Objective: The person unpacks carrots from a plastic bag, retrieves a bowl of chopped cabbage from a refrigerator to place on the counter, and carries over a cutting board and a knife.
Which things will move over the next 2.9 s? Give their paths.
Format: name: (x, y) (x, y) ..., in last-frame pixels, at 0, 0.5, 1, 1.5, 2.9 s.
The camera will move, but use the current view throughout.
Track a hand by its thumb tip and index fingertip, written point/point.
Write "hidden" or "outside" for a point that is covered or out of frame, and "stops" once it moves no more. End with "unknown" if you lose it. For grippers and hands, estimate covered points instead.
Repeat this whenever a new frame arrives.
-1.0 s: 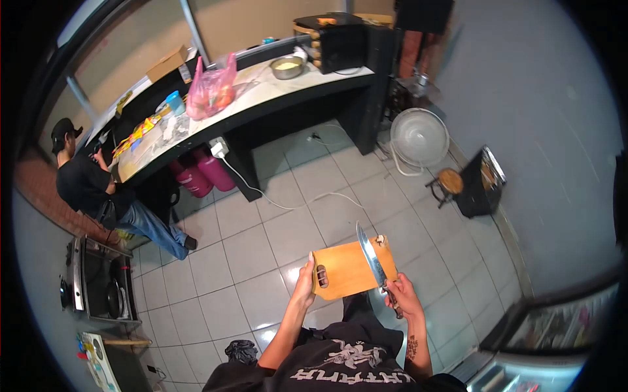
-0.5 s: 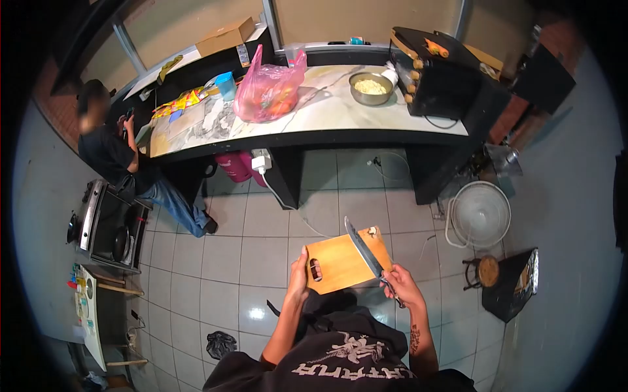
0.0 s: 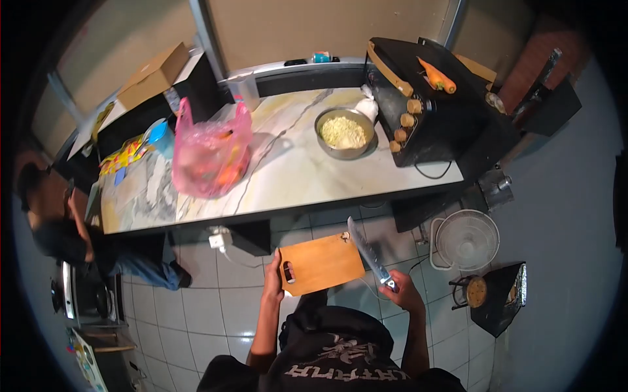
wooden cutting board: (321, 264) (324, 177) (319, 156) (327, 141) (325, 140)
kitchen knife: (373, 263) (361, 141) (319, 126) (323, 85) (332, 121)
metal bowl of chopped cabbage: (344, 133) (344, 133) (332, 117) (323, 84) (322, 77)
pink plastic bag of groceries: (211, 157) (211, 157) (211, 157) (211, 157) (193, 157)
left hand: (276, 250)/(292, 257) (289, 164)/(299, 175) (285, 148)/(293, 157) (298, 135)/(294, 139) (232, 153)/(230, 149)
right hand: (381, 289)/(385, 283) (364, 162)/(369, 153) (338, 138)/(336, 130) (332, 95)/(334, 92) (341, 133)/(343, 129)

